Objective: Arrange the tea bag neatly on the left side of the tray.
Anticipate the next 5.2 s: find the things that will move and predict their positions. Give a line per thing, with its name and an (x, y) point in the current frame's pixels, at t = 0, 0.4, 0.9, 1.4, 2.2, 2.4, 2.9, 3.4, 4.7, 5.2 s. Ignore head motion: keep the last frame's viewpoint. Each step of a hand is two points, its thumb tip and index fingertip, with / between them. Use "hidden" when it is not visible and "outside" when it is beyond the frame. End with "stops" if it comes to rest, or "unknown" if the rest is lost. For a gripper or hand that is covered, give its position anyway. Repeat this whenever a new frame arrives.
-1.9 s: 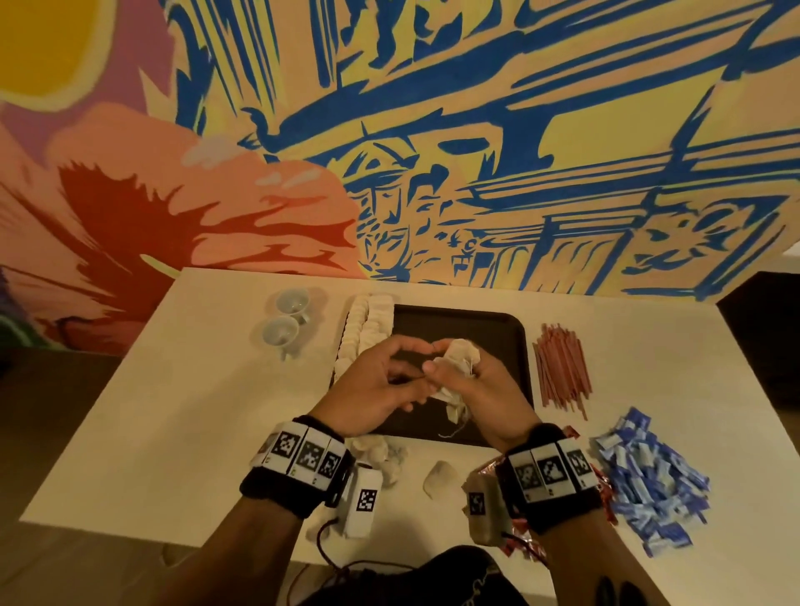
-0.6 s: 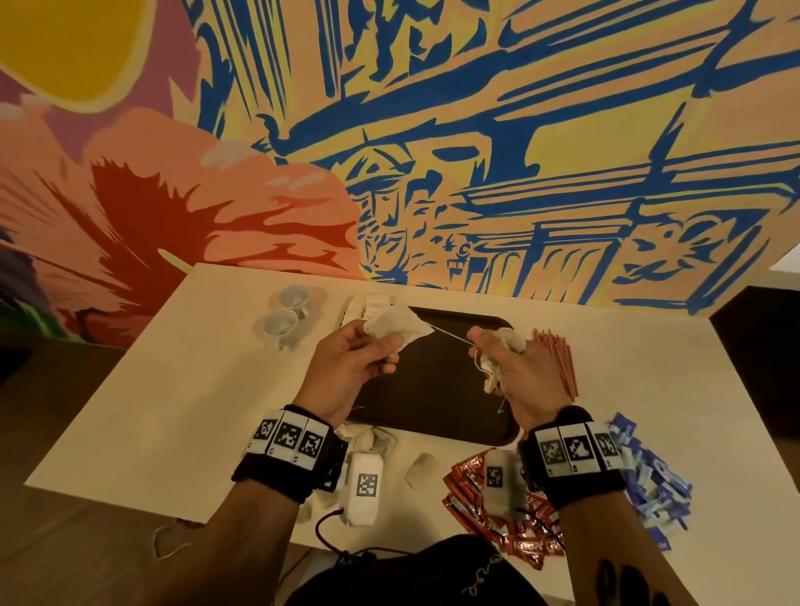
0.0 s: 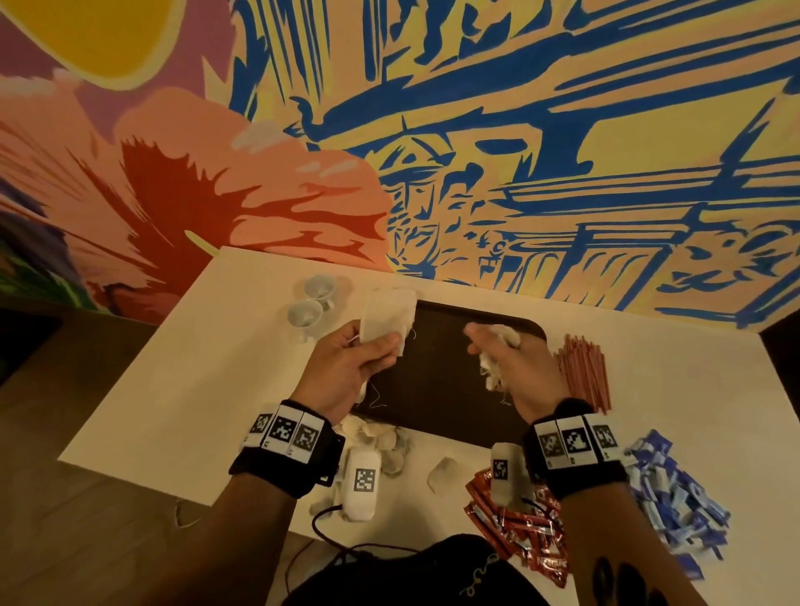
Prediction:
bunch of white tea bags: (498, 354) (431, 341) (431, 330) (464, 358) (458, 361) (455, 358) (453, 353) (453, 370) (472, 332) (468, 329)
white tea bag: (386, 320) (389, 305) (384, 312) (380, 330) (392, 344) (389, 344) hidden hidden hidden hidden
white tea bag: hidden hidden hidden hidden hidden hidden hidden (444, 349) (428, 316) (420, 315)
left hand: (393, 338)/(392, 325) (389, 325)/(396, 320) (385, 313)/(385, 309) (382, 330)/(381, 326) (384, 339)/(394, 331) (398, 326)/(401, 314) (436, 349)/(435, 341) (431, 344)/(428, 346) (429, 334)/(430, 320) (417, 333)/(412, 321)
right hand: (473, 324)/(468, 337) (398, 333)/(401, 329) (403, 324)/(403, 325) (453, 333)/(444, 347) (460, 329)/(444, 347) (471, 321)/(441, 345) (468, 309)/(431, 337) (463, 317)/(438, 343) (446, 306)/(437, 310) (439, 311)/(429, 305)

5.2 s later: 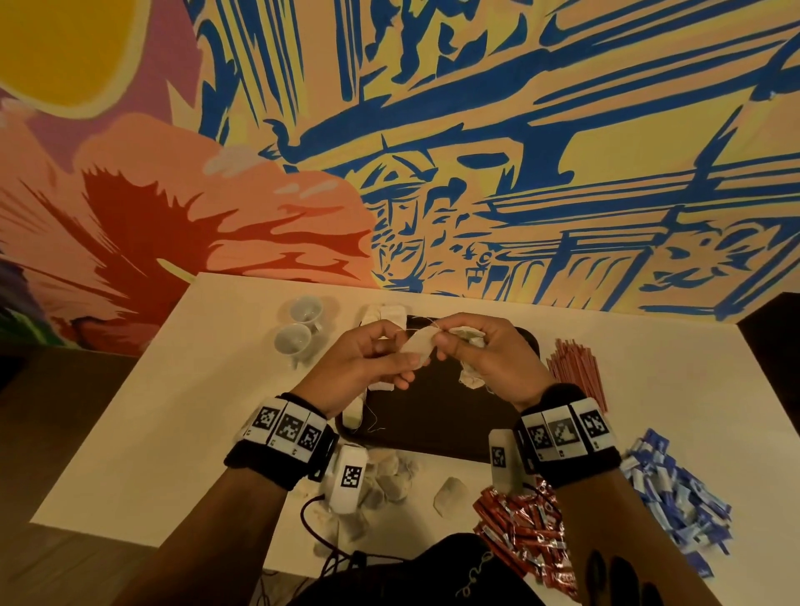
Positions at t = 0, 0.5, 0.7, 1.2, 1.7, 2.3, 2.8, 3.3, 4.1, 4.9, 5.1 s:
bunch of white tea bags: (470, 354) (460, 351) (458, 350) (435, 346) (421, 355) (460, 388) (452, 395) (451, 388) (467, 399) (520, 449) (534, 443)
white tea bag: (420, 344) (409, 342) (410, 342) (386, 335) (378, 343) (375, 367) (381, 374) (384, 377) hidden hidden hidden
white tea bag: hidden hidden hidden hidden hidden hidden hidden hidden (437, 380) (472, 428) (480, 423)
left hand: (419, 363)/(412, 350) (408, 353)/(403, 343) (414, 371)/(399, 323) (388, 358)/(386, 344) (371, 327)/(375, 333) (371, 366)/(373, 365) (373, 369)/(378, 370) (369, 371)/(377, 356) (428, 367)/(430, 367) (459, 405)/(460, 410) (471, 424)/(473, 396)
right hand: (439, 337)/(427, 331) (421, 324)/(426, 352) (421, 335)/(420, 346) (401, 355)/(396, 338) (386, 362)/(389, 353) (452, 383)/(447, 379) (444, 389)/(439, 386) (440, 383)/(433, 384) (438, 389)/(436, 375) (496, 398)/(466, 395) (502, 419)/(481, 394)

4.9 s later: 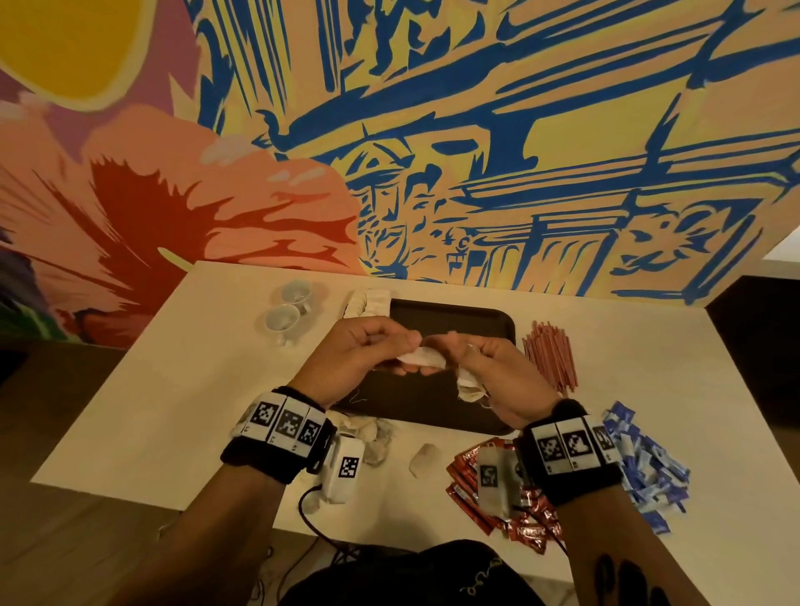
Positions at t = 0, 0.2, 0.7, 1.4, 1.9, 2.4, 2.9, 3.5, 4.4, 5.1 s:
bunch of white tea bags: (470, 384) (484, 380) (473, 387) (440, 346) (420, 352) (416, 363) (413, 352) (434, 362) hidden hidden
white tea bag: (422, 357) (431, 355) (431, 356) (363, 299) (351, 360) (353, 357) (356, 356) (356, 356) hidden hidden
white tea bag: hidden hidden hidden hidden hidden hidden hidden (412, 367) (404, 350) (432, 348)
white tea bag: hidden hidden hidden hidden hidden hidden hidden hidden (495, 382) (479, 372)
left hand: (412, 339)/(415, 347) (425, 359)/(429, 336) (420, 347)/(425, 338) (356, 296)/(359, 295) (353, 361)/(354, 359) (360, 356)/(360, 353) (365, 338)/(364, 328) (408, 371)/(405, 368) (389, 337)/(390, 339) (418, 351)/(422, 332)
right hand: (448, 338)/(425, 340) (455, 359)/(439, 340) (431, 367)/(424, 367) (436, 318)/(422, 325) (419, 357)/(415, 339) (412, 368)/(409, 350) (409, 355)/(409, 338) (425, 364)/(427, 345) (486, 351)/(479, 354) (439, 369)/(438, 365)

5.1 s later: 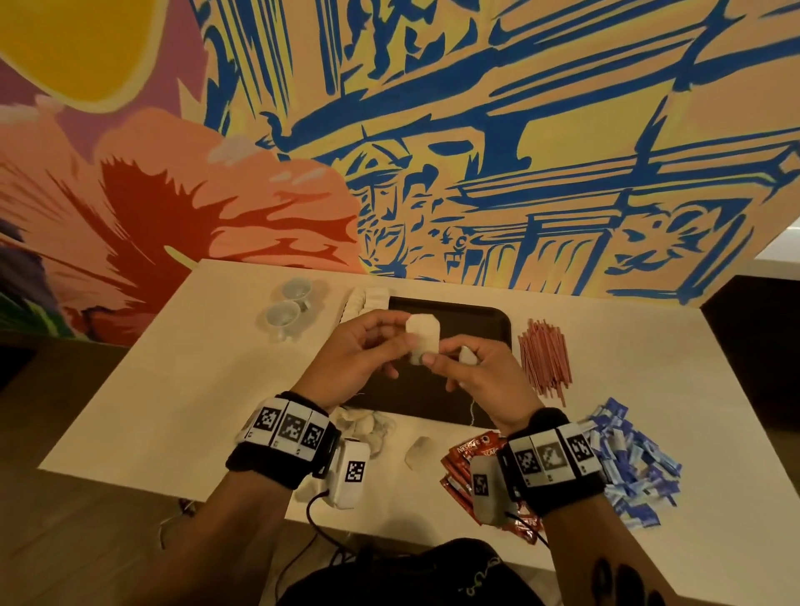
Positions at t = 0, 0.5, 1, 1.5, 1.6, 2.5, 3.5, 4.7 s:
white tea bag: (422, 336) (410, 330) (383, 308) (350, 292) (346, 301) (356, 361) hidden hidden
white tea bag: (468, 359) (450, 342) (412, 324) (406, 336) (410, 340) (412, 361) (408, 344) (421, 359)
left hand: (409, 338)/(413, 321) (398, 348)/(396, 339) (370, 326)/(370, 310) (351, 291)/(350, 291) (346, 300)/(345, 298) (355, 355)/(359, 357) (397, 341)/(397, 342) (410, 356)/(407, 358)
right hand: (429, 356)/(428, 353) (418, 325)/(415, 334) (384, 318)/(384, 329) (401, 312)/(387, 322) (408, 325)/(393, 326) (411, 353)/(414, 349) (407, 352)/(406, 334) (426, 369)/(422, 362)

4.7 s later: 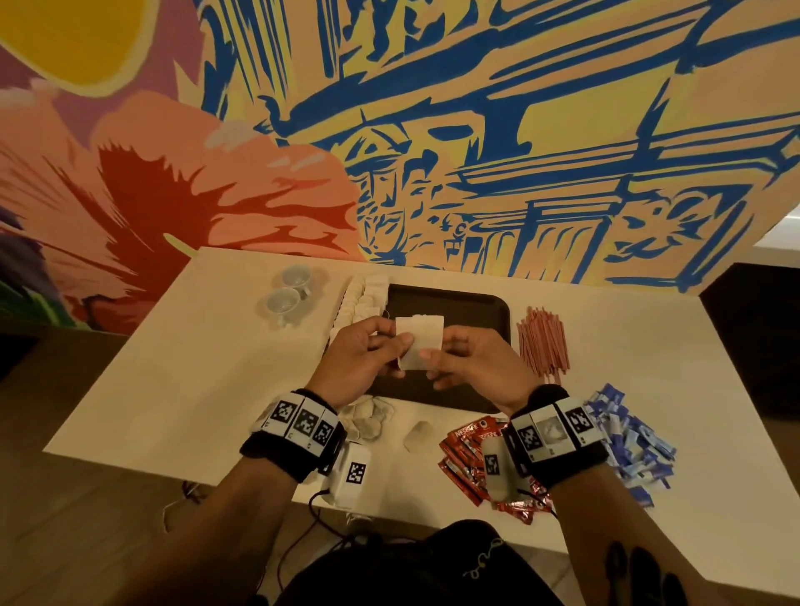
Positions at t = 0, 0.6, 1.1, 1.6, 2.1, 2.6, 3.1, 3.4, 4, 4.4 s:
white tea bag: (419, 341) (370, 335) (345, 331) (356, 349) stops
single white tea bag: (420, 436) (420, 436) (420, 436) (420, 436) (404, 431) (387, 426) (377, 426) hidden hidden hidden
handful of white tea bags: hidden hidden hidden hidden (356, 408) (356, 408) (351, 410) (349, 407) (343, 386) (355, 400)
left hand: (408, 338)/(405, 341) (370, 338)/(373, 328) (343, 331)/(341, 330) (357, 338)/(360, 337) (314, 394)/(310, 371) (327, 397)/(324, 388) (328, 405)/(327, 389) (319, 394)/(322, 387) (335, 386)/(338, 382) (353, 399)/(354, 394)
right hand: (424, 351)/(420, 345) (378, 349)/(376, 342) (391, 383)/(391, 376) (393, 411)/(417, 402) (405, 453)/(425, 414) (378, 426)/(388, 415) (361, 443)/(375, 401) (357, 432)/(368, 410) (347, 403)/(345, 392) (347, 372)/(338, 388)

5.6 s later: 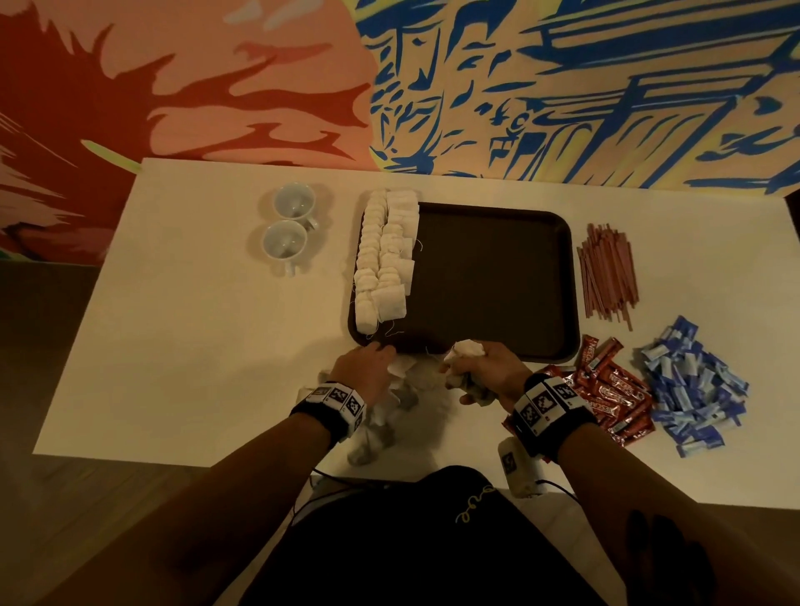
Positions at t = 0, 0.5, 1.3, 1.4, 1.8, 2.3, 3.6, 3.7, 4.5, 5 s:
handful of white tea bags: (468, 367) (478, 342) (479, 331) (480, 331) (493, 314) (546, 288) (444, 342) (438, 336) (473, 311) (496, 325)
white tea bag: hidden (407, 353) (403, 324) (403, 321) (400, 334) (397, 349) (394, 276) (396, 279) (430, 263) (442, 252)
left hand: (390, 372)/(390, 356) (405, 341)/(404, 346) (410, 327)/(427, 308) (409, 342)/(426, 305) (482, 371)/(475, 339) (414, 350)/(423, 353) (430, 280)/(408, 269) (429, 288)/(414, 276) (411, 254)/(409, 246) (412, 246)/(416, 237)
right hand: (449, 365)/(444, 362) (449, 341)/(451, 336) (453, 327)/(448, 316) (453, 327)/(443, 317) (469, 310)/(454, 305) (529, 273)/(502, 259) (439, 256)/(409, 317) (436, 240)/(397, 309) (441, 275)/(435, 278) (471, 295)/(460, 297)

